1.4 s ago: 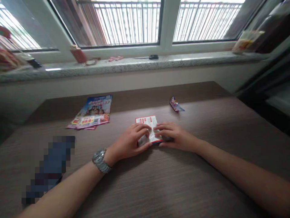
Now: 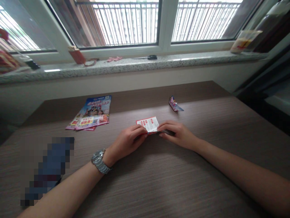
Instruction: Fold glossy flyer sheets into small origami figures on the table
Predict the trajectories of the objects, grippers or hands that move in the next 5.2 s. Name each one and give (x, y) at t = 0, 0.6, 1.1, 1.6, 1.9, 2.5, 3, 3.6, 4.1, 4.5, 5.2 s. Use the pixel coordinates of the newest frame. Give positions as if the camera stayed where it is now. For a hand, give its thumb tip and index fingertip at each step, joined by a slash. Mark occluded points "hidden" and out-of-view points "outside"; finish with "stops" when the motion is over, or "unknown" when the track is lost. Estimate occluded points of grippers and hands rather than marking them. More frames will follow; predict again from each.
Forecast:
red and white flyer sheet: (149, 127) (149, 131) (150, 129) (151, 131) (151, 132) stops
left hand: (146, 136)/(149, 136) (145, 133)/(147, 128) (147, 135)/(152, 126) (149, 136)/(154, 128) (150, 138)/(155, 131) (152, 146)/(160, 137) (154, 147)/(161, 136) stops
right hand: (161, 135)/(158, 133) (160, 131)/(166, 136) (159, 130)/(155, 123) (159, 127)/(157, 125) (159, 128)/(158, 125) (158, 129)/(159, 127) (160, 127)/(159, 126) stops

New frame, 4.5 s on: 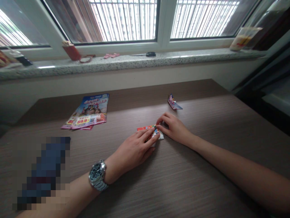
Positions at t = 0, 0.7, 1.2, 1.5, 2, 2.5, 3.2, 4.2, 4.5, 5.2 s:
left hand: (154, 147)/(160, 136) (154, 148)/(160, 136) (154, 147)/(161, 137) (154, 147)/(161, 136) (156, 152)/(160, 136) (156, 155)/(160, 137) unknown
right hand: (158, 126)/(157, 126) (158, 126)/(158, 125) (158, 126)/(158, 126) (158, 126)/(158, 126) (159, 129)/(157, 129) (160, 132)/(156, 128) (162, 137)/(155, 127) (163, 145)/(155, 131) (161, 136)/(155, 132) (161, 138)/(155, 132)

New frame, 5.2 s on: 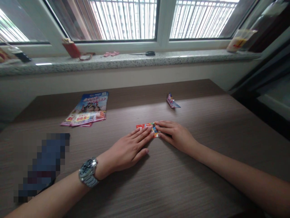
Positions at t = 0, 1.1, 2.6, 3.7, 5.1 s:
left hand: (148, 152)/(156, 135) (137, 155)/(145, 140) (152, 153)/(156, 138) (152, 152)/(156, 138) (152, 152)/(155, 135)
right hand: (159, 135)/(153, 129) (159, 132)/(153, 129) (154, 119)/(155, 120) (155, 119)/(156, 120) (156, 140)/(157, 139)

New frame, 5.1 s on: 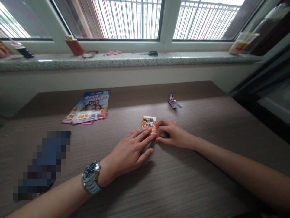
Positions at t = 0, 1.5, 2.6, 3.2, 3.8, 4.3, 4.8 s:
red and white flyer sheet: (149, 127) (142, 127) (142, 128) (144, 124) (149, 122) stops
left hand: (154, 151)/(157, 135) (150, 146)/(154, 133) (150, 147)/(154, 135) (151, 148)/(153, 135) (150, 142)/(151, 128) (148, 137)/(150, 130) (147, 134)/(148, 131)
right hand: (157, 140)/(159, 139) (155, 130)/(155, 130) (151, 118)/(152, 119) (156, 128)/(150, 126) (158, 135)/(151, 129) (156, 137)/(150, 131) (160, 130)/(156, 130)

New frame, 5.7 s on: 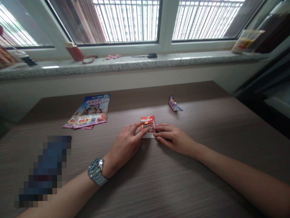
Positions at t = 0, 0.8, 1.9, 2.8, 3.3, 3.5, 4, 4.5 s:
left hand: (140, 136)/(151, 128) (136, 136)/(145, 130) (144, 140)/(146, 132) (144, 141)/(147, 135) (148, 151)/(154, 143) (149, 153)/(155, 142) (149, 152)/(158, 143) (150, 153)/(158, 141)
right hand: (158, 138)/(152, 138) (159, 138)/(154, 138) (158, 141)/(152, 136) (160, 138)/(154, 137) (163, 134)/(156, 133) (163, 132)/(155, 127) (156, 130)/(156, 129) (158, 131)/(154, 129)

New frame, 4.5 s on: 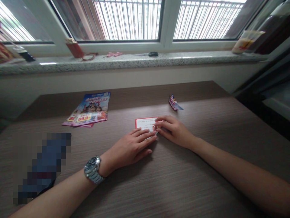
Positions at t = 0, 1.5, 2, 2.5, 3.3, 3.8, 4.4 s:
right hand: (158, 130)/(154, 128) (160, 137)/(151, 131) stops

